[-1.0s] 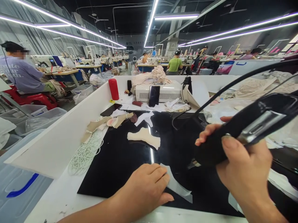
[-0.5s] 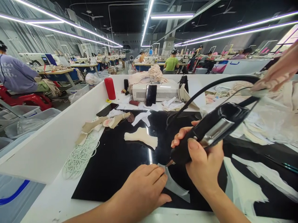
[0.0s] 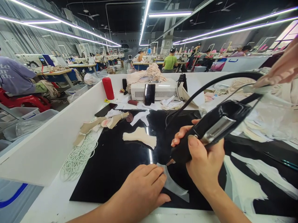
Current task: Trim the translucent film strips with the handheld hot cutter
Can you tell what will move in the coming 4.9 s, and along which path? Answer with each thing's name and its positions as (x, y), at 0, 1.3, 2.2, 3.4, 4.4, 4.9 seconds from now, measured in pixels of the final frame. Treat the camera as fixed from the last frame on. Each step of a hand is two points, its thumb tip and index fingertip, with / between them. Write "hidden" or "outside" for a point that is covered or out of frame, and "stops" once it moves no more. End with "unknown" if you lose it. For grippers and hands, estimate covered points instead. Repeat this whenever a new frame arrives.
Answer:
black handheld hot cutter: (212, 128) (197, 127) (285, 163) (266, 162) (270, 163) (278, 169)
wide translucent film piece: (171, 183) (171, 183) (169, 181) (167, 180) (162, 175) (162, 175)
left hand: (176, 200)/(166, 177) (174, 200)/(166, 177) (169, 194)/(166, 178) (177, 189)/(178, 185) (185, 203)/(184, 195) (185, 204)/(185, 196)
right hand: (186, 134)/(193, 126) (175, 130)/(182, 124) (247, 168)/(240, 148) (227, 168)/(228, 148) (230, 163)/(233, 149) (234, 170)/(234, 153)

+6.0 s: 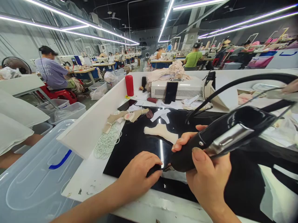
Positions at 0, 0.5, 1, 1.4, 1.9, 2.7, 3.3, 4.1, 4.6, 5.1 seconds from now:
black handheld hot cutter: (223, 136) (217, 137) (223, 141) (267, 130) (266, 138) (250, 137) (249, 151) (274, 150) (278, 137) (257, 135)
wide translucent film piece: (176, 175) (174, 175) (175, 176) (185, 180) (187, 181) (186, 180) (183, 182) (181, 170) (175, 166) (173, 166)
left hand: (159, 173)/(163, 167) (156, 167)/(163, 167) (155, 167)/(164, 169) (157, 176)/(169, 183) (177, 196)/(187, 173) (178, 208)/(187, 172) (178, 209)/(189, 170) (167, 174)/(167, 174) (172, 165)/(175, 159) (182, 196)/(181, 164)
right hand: (189, 143)/(197, 131) (187, 143)/(195, 133) (186, 147)/(193, 135) (219, 138)/(229, 131) (222, 141)/(231, 133) (211, 140)/(223, 134) (215, 153)/(222, 141) (238, 143)/(257, 136) (223, 136)/(241, 131) (212, 136)/(228, 132)

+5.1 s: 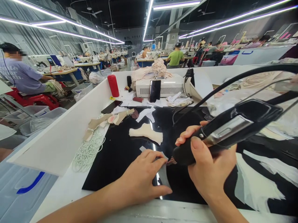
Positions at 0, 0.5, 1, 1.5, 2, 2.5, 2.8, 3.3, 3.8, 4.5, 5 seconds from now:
black handheld hot cutter: (226, 130) (234, 136) (241, 147) (243, 158) (250, 157) (257, 147) (239, 149) (241, 163) (244, 141) (240, 152) (243, 155)
wide translucent film piece: (161, 166) (161, 168) (162, 170) (161, 171) (165, 168) (171, 178) (169, 179) (171, 181) (170, 170) stops
left hand: (170, 196)/(167, 163) (171, 195)/(168, 162) (170, 195)/(168, 161) (170, 195)/(168, 161) (171, 191)/(168, 161) (166, 179)/(170, 183) (167, 186)/(174, 180) (167, 188)/(175, 180) (165, 188)/(175, 181) (163, 192)/(173, 182) (165, 199)/(171, 183)
right hand: (188, 134)/(203, 128) (193, 141)/(205, 131) (201, 149)/(212, 138) (204, 157)/(213, 145) (214, 154)/(226, 142) (223, 142)/(245, 133) (203, 149)/(216, 137) (213, 163)/(222, 146) (206, 143)/(225, 134) (201, 155)/(213, 141) (204, 156)/(215, 144)

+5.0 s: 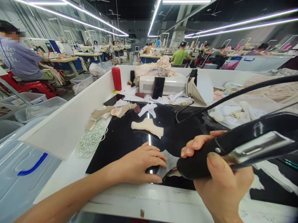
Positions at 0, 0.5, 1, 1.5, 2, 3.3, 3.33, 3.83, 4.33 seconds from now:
black handheld hot cutter: (240, 146) (262, 138) (251, 141) (244, 141) (258, 140) (269, 141) (269, 140) (272, 139) (265, 140)
wide translucent film piece: (169, 162) (165, 162) (163, 161) (163, 161) (165, 161) (167, 162) (167, 162) (168, 162) (162, 164)
left hand: (161, 185)/(167, 173) (161, 184)/(169, 171) (161, 182)/(168, 174) (161, 182)/(168, 175) (160, 181)/(168, 175) (155, 179)/(166, 175) (155, 179)/(166, 175) (155, 179)/(165, 174) (155, 157)/(161, 155)
right hand: (205, 146)/(215, 137) (213, 139)/(224, 131) (206, 142)/(217, 135) (204, 141)/(216, 133) (216, 138)/(227, 131) (226, 136)/(239, 132) (225, 136)/(239, 132) (226, 134)/(239, 134) (220, 135)/(233, 134)

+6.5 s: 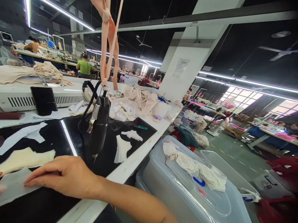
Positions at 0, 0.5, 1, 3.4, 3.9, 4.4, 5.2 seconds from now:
wide translucent film piece: (14, 185) (9, 185) (25, 184) hidden hidden (120, 151) hidden
right hand: (30, 180)/(26, 189) (22, 185)/(18, 187) (39, 177)/(34, 187) unknown

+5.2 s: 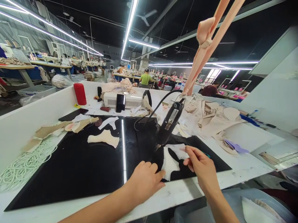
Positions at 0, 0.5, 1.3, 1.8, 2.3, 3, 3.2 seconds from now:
narrow translucent film strip: (179, 150) (183, 144) (140, 180) (126, 180) (113, 180) (109, 174) (108, 175)
left hand: (165, 186)/(162, 174) (162, 182)/(161, 175) (145, 163)/(146, 173) (124, 189)/(129, 175) (113, 171)/(111, 171) (107, 166)/(108, 165) (105, 165)/(111, 162)
right hand: (186, 147)/(182, 149) (195, 151)/(190, 147) (150, 175)/(146, 182) (131, 175)/(131, 168) (128, 176)/(127, 177) (125, 175)/(123, 182) (126, 175)/(121, 165)

